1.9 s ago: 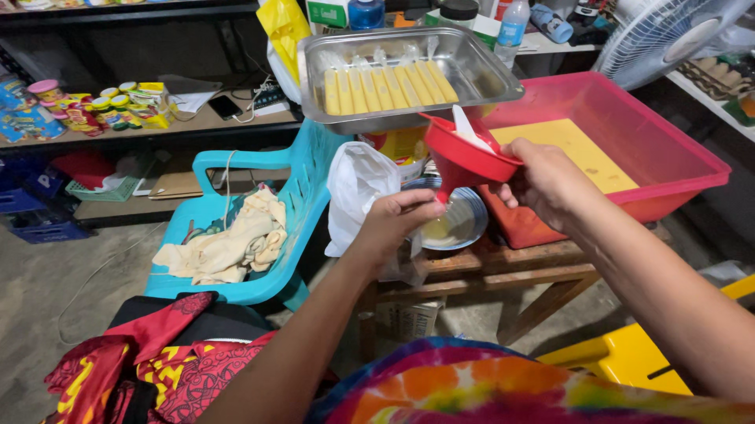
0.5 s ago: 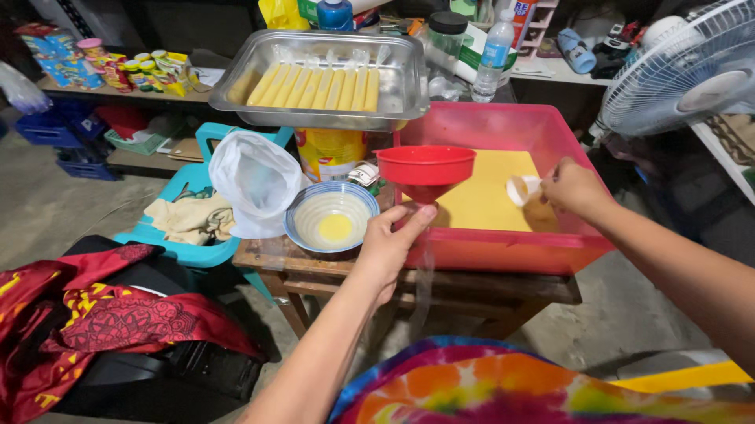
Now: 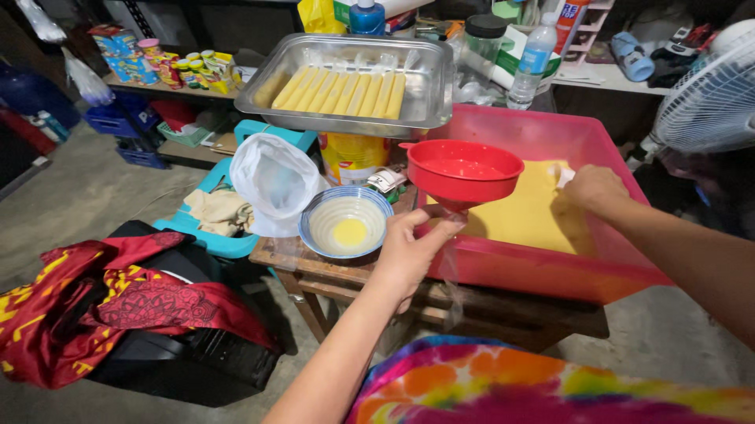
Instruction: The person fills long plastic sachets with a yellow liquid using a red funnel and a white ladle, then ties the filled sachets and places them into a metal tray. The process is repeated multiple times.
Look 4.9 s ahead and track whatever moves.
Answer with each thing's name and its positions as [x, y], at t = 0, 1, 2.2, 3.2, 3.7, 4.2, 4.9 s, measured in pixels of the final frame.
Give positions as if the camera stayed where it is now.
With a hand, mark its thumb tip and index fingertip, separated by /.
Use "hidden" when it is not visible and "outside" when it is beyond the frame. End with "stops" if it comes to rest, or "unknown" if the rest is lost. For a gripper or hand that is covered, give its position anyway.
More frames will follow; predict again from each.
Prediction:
red funnel: [464, 174] [453, 171] [455, 147] [401, 149] [411, 148] [427, 151] [363, 160]
white ladle: [565, 178] [495, 147] [496, 108] [483, 98] [490, 209] [506, 98] [375, 149]
long plastic sachet: [451, 277] [449, 274] [426, 242] [396, 247] [402, 246] [407, 251] [368, 264]
left hand: [458, 223]/[461, 221] [456, 218]/[455, 224] [451, 192]/[436, 194] [410, 192]/[404, 184] [418, 194]/[410, 186] [431, 197]/[420, 192] [371, 206]/[373, 202]
right hand: [560, 191]/[583, 185] [515, 161]/[518, 164] [565, 111]/[550, 123] [533, 132]/[526, 142] [521, 205]/[520, 207] [569, 118]/[556, 117] [451, 91]/[453, 146]

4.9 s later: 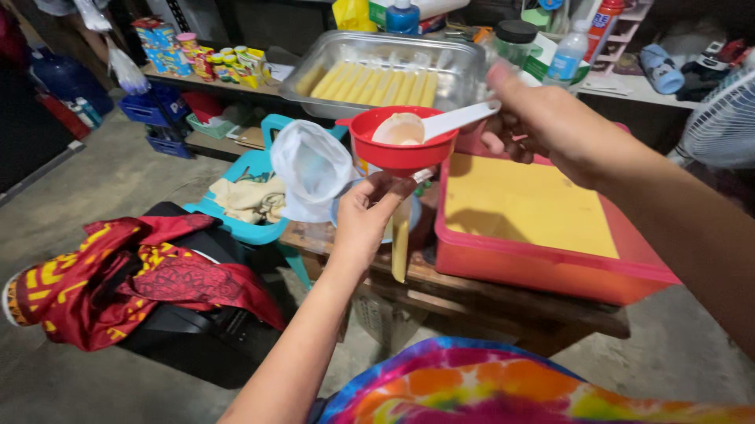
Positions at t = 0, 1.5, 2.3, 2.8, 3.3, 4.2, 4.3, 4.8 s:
red funnel: [403, 141] [378, 202] [358, 203] stops
white ladle: [422, 126] [331, 202] stops
long plastic sachet: [400, 241] [286, 210] [276, 186] [267, 148] [287, 146] [359, 152] [381, 153] [386, 164]
left hand: [407, 186]/[408, 183] [298, 170]/[304, 163] [296, 136]/[290, 112] [267, 89]/[299, 104] [296, 92]/[307, 117] [352, 108]/[357, 104] [348, 102]/[354, 100] [365, 104]/[369, 106]
right hand: [495, 78]/[492, 132] [396, 178]/[389, 176] [278, 109]/[279, 111] [257, 52]/[262, 61] [286, 24]/[288, 29] [352, 173]/[359, 176] [345, 181]/[352, 182] [353, 199]/[358, 195]

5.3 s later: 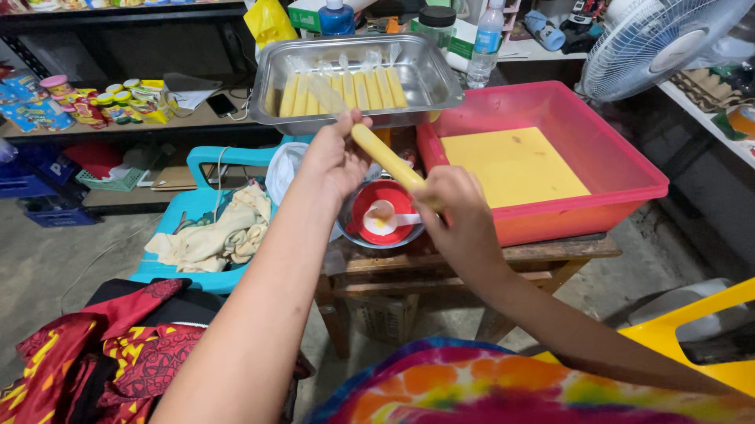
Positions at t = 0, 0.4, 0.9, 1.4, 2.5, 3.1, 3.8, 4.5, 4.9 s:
long plastic sachet: [385, 157] [374, 143] [353, 187] [335, 193] [306, 232] [307, 230] [312, 238] [312, 235] [305, 232]
left hand: [347, 113]/[359, 112] [366, 122]/[379, 134] [364, 120]/[379, 129] [302, 127]/[324, 119] [303, 198]/[312, 200] [299, 197]/[313, 196] [298, 196]/[313, 200] [301, 192]/[313, 193] [301, 189]/[308, 190]
right hand: [417, 208]/[417, 198] [405, 180]/[397, 150] [399, 95]/[387, 95] [322, 143]/[323, 140] [311, 208]/[310, 195] [306, 204]/[311, 197] [303, 204]/[305, 202] [310, 201]/[311, 195] [307, 196]/[309, 187]

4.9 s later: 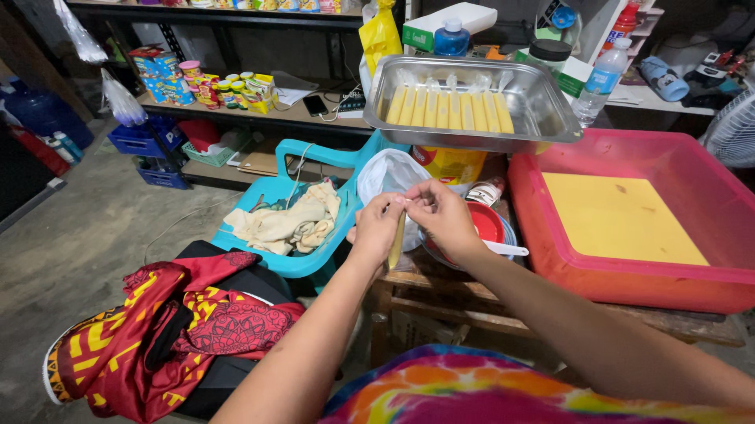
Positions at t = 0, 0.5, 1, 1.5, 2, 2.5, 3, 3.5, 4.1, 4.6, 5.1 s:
left hand: [401, 199]/[405, 200] [402, 202]/[388, 200] [403, 208]/[401, 202] [402, 203]/[396, 200] [398, 198]/[406, 206] [394, 200]/[399, 201] [399, 206]/[396, 201] [397, 207]/[394, 201] [400, 208]/[397, 201] [399, 201]/[395, 196] [407, 211]/[397, 209]
right hand: [407, 206]/[410, 198] [405, 207]/[407, 201] [403, 206]/[405, 202] [401, 205]/[404, 196] [402, 202]/[405, 189] [404, 202]/[400, 200] [404, 199]/[405, 198] [408, 184]/[409, 192] [401, 189]/[406, 199] [403, 186]/[409, 195] [408, 179]/[418, 192]

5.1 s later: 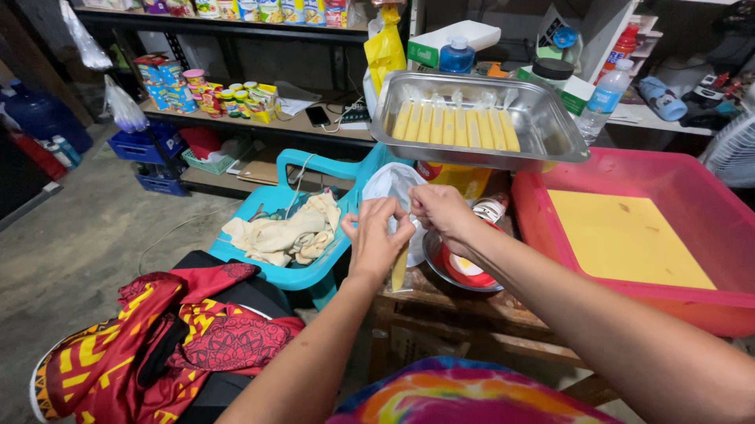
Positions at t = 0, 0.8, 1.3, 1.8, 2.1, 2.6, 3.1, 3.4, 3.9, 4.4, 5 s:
long plastic sachet: [400, 260] [450, 183] [537, 130] [524, 134] stops
long plastic sachet: hidden hidden hidden hidden hidden [430, 189] [442, 210] [446, 212] [470, 204] [468, 205] [451, 240]
left hand: [411, 225]/[402, 223] [426, 128]/[426, 132] [406, 203]/[401, 189] [383, 219]/[384, 197] [381, 224]/[383, 200] [419, 202]/[418, 184] [411, 219]/[408, 209] [410, 221]/[391, 183] [405, 199]/[391, 172] [370, 205]/[371, 197] [458, 244]/[447, 245]
right hand: [413, 194]/[422, 207] [437, 196]/[428, 183] [530, 133]/[529, 136] [446, 172]/[437, 176] [411, 232]/[406, 227] [457, 182]/[440, 183] [490, 201]/[484, 211] [517, 216]/[507, 208] [565, 220]/[556, 210] [576, 211]/[563, 208] [473, 233]/[464, 237]

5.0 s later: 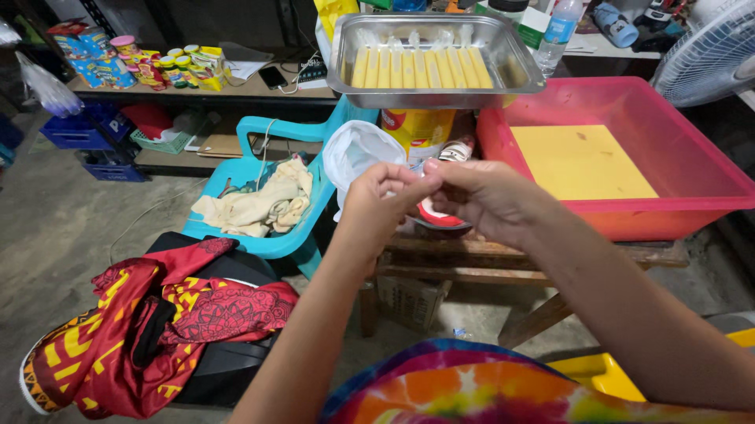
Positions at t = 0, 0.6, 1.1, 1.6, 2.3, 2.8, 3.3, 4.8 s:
red funnel: [440, 211] [440, 211] [440, 211] [440, 211] [440, 211] [440, 211] [440, 211] [460, 139]
white ladle: [434, 207] [434, 207] [434, 207] [434, 207] [434, 207] [434, 207] [434, 207] [480, 138]
long plastic sachet: [420, 177] [404, 216] [421, 201] [402, 199] [413, 184] [423, 172] [428, 200] [424, 235]
left hand: [427, 179]/[416, 183] [403, 201]/[403, 203] [417, 190]/[408, 204] [400, 180]/[401, 187] [411, 156]/[407, 167] [425, 144]/[420, 136] [432, 166]/[430, 155] [431, 202]/[425, 195]
right hand: [440, 167]/[432, 173] [417, 198]/[417, 205] [425, 191]/[430, 200] [414, 181]/[412, 187] [422, 156]/[416, 163] [433, 145]/[433, 157] [451, 141]/[444, 147] [489, 128]/[490, 145]

